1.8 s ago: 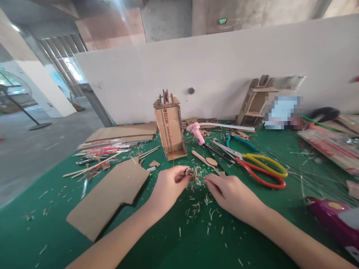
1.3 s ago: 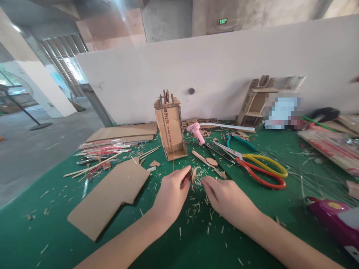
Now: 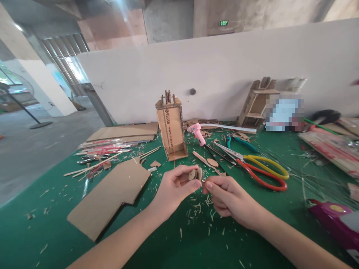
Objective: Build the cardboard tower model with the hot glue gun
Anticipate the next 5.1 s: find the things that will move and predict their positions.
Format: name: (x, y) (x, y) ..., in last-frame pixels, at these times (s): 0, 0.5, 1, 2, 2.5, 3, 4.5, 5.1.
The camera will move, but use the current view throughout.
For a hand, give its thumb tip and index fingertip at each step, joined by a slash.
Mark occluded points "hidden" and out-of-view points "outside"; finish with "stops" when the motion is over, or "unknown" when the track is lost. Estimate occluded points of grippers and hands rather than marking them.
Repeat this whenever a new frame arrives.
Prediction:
cardboard disc wheel: (196, 176) (203, 183) (202, 182) (207, 172) (200, 174) (185, 160) (189, 163) (182, 157)
thin wooden axle stick: (201, 182) (199, 183) (196, 182) (206, 182) (201, 180) (186, 163) (189, 162) (181, 154)
pink hot glue gun: (197, 132) (197, 132) (197, 132) (197, 132) (197, 132) (197, 132) (195, 129) (236, 147)
left hand: (201, 183)/(199, 169) (210, 191)/(205, 180) (207, 187)/(207, 180) (209, 186)/(207, 179) (207, 189)/(203, 187) (192, 174)/(194, 174) (194, 174)/(195, 179) (187, 169)/(187, 168)
right hand: (206, 181)/(209, 196) (206, 183)/(212, 198) (208, 190)/(211, 200) (207, 175)/(203, 180) (200, 183)/(193, 184) (241, 161)/(241, 156) (195, 136)/(197, 132) (225, 155)/(222, 162)

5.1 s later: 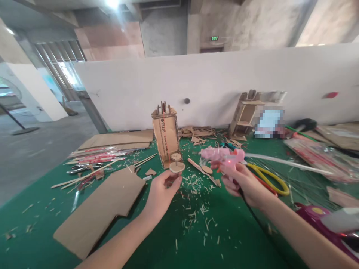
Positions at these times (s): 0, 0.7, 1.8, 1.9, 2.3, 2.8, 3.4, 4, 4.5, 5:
thin wooden axle stick: (177, 162) (177, 166) (180, 166) (180, 166) (181, 166) (181, 166) (182, 167) (181, 167) (181, 167) (179, 169)
pink hot glue gun: (225, 158) (220, 170) (222, 173) (222, 173) (222, 172) (223, 172) (222, 172) (222, 173) (222, 175) (221, 177)
right hand: (218, 163)/(215, 170) (212, 179)/(209, 181) (213, 184)/(225, 192) (213, 183)/(224, 192) (213, 184)/(227, 192) (213, 184)/(226, 192) (213, 184)/(227, 192) (213, 186)/(226, 193) (212, 189)/(206, 182) (211, 189)/(205, 181)

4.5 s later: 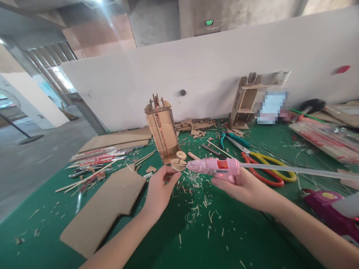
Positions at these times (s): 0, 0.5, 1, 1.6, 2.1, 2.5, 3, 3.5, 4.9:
pink hot glue gun: (218, 167) (217, 170) (216, 171) (218, 169) (219, 169) (219, 168) (220, 168) (220, 167) (217, 150)
left hand: (179, 172)/(178, 175) (181, 174)/(179, 173) (182, 175)/(179, 173) (180, 175)/(179, 176) (179, 173)/(179, 174) (180, 173)/(180, 173) stops
right hand: (212, 182)/(206, 175) (211, 182)/(205, 174) (211, 184)/(204, 176) (212, 182)/(204, 170) (213, 182)/(203, 170) (213, 181)/(206, 172) (213, 180)/(205, 169) (213, 179)/(206, 171) (221, 157)/(225, 161)

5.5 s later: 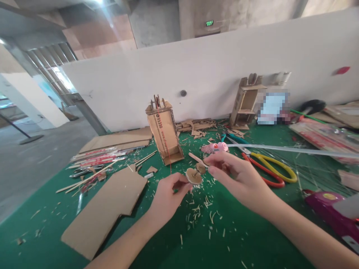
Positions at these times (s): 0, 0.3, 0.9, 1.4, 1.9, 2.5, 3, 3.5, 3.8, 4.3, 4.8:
cardboard disc wheel: (194, 176) (197, 179) (198, 182) (200, 184) (198, 182) (199, 182) (200, 185) (199, 185) (198, 189) stops
thin wooden axle stick: (196, 174) (201, 176) (202, 179) (204, 180) (201, 180) (195, 183) (195, 185) (196, 186) (196, 189) hidden hidden
left hand: (192, 183)/(192, 185) (192, 184)/(194, 189) (192, 185)/(197, 192) (192, 187)/(197, 198) (191, 185)/(192, 192) (188, 187)/(192, 194) (189, 192)/(195, 191) (191, 191)/(197, 185) (192, 192)/(197, 191) (187, 193)/(190, 199) (189, 195)/(192, 202)
right hand: (209, 166)/(204, 164) (206, 173)/(201, 172) (209, 177)/(202, 175) (210, 178)/(203, 177) (208, 178)/(202, 176) (204, 182)/(201, 180) (202, 183)/(201, 187) (202, 183)/(199, 186) (201, 187)/(198, 191) (200, 190)/(197, 192) (201, 190)/(199, 193)

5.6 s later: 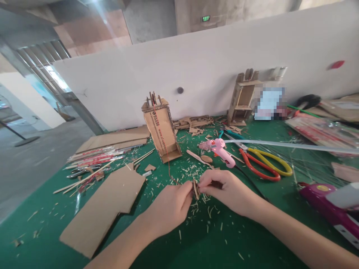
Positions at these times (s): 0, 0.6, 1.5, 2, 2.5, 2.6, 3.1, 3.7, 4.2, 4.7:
cardboard disc wheel: (196, 189) (191, 185) (182, 171) (198, 191) (200, 195) (199, 193) (197, 188) stops
thin wooden axle stick: hidden hidden (181, 171) (198, 191) (200, 197) (200, 195) (198, 191) stops
pink hot glue gun: (217, 149) (217, 149) (217, 149) (217, 149) (217, 149) (217, 149) (217, 149) (217, 149) (217, 148) (261, 120)
left hand: (191, 193)/(192, 202) (188, 188)/(188, 197) (181, 177)/(188, 168) (192, 197)/(203, 194) (195, 199)/(207, 196) (195, 198)/(203, 192) (142, 158)/(143, 155) (135, 162)/(136, 160) (164, 172)/(171, 170) (180, 181)/(185, 176)
right hand: (200, 188)/(202, 193) (200, 185)/(194, 191) unknown

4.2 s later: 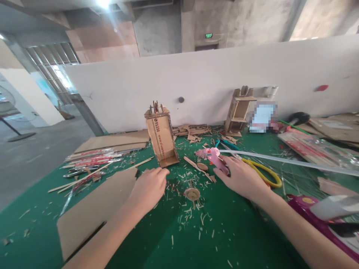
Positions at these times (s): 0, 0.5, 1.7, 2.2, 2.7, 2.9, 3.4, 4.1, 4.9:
cardboard disc wheel: (192, 194) (192, 194) (192, 194) (196, 197) (192, 195) (198, 205) (199, 208) (187, 192) (154, 164)
thin wooden axle stick: (193, 197) (193, 197) (193, 197) (197, 202) (192, 195) (199, 205) (201, 195) (181, 190) (197, 168)
pink hot glue gun: (213, 157) (252, 134) (210, 151) (208, 154) stops
left hand: (161, 176)/(168, 175) (176, 186)/(181, 182) (138, 161)/(141, 160) (195, 204)/(199, 197) (186, 199)/(194, 193) (195, 211)/(203, 205) (199, 209)/(208, 211) (185, 184)/(189, 191) (156, 160)/(161, 161)
right hand: (220, 168)/(221, 166) (243, 147)/(244, 150) (216, 162)/(214, 157) (216, 165)/(220, 157) (206, 176)/(209, 185) (194, 183)/(195, 188) (196, 181)/(204, 190) (197, 192)/(193, 199) (210, 174)/(206, 179)

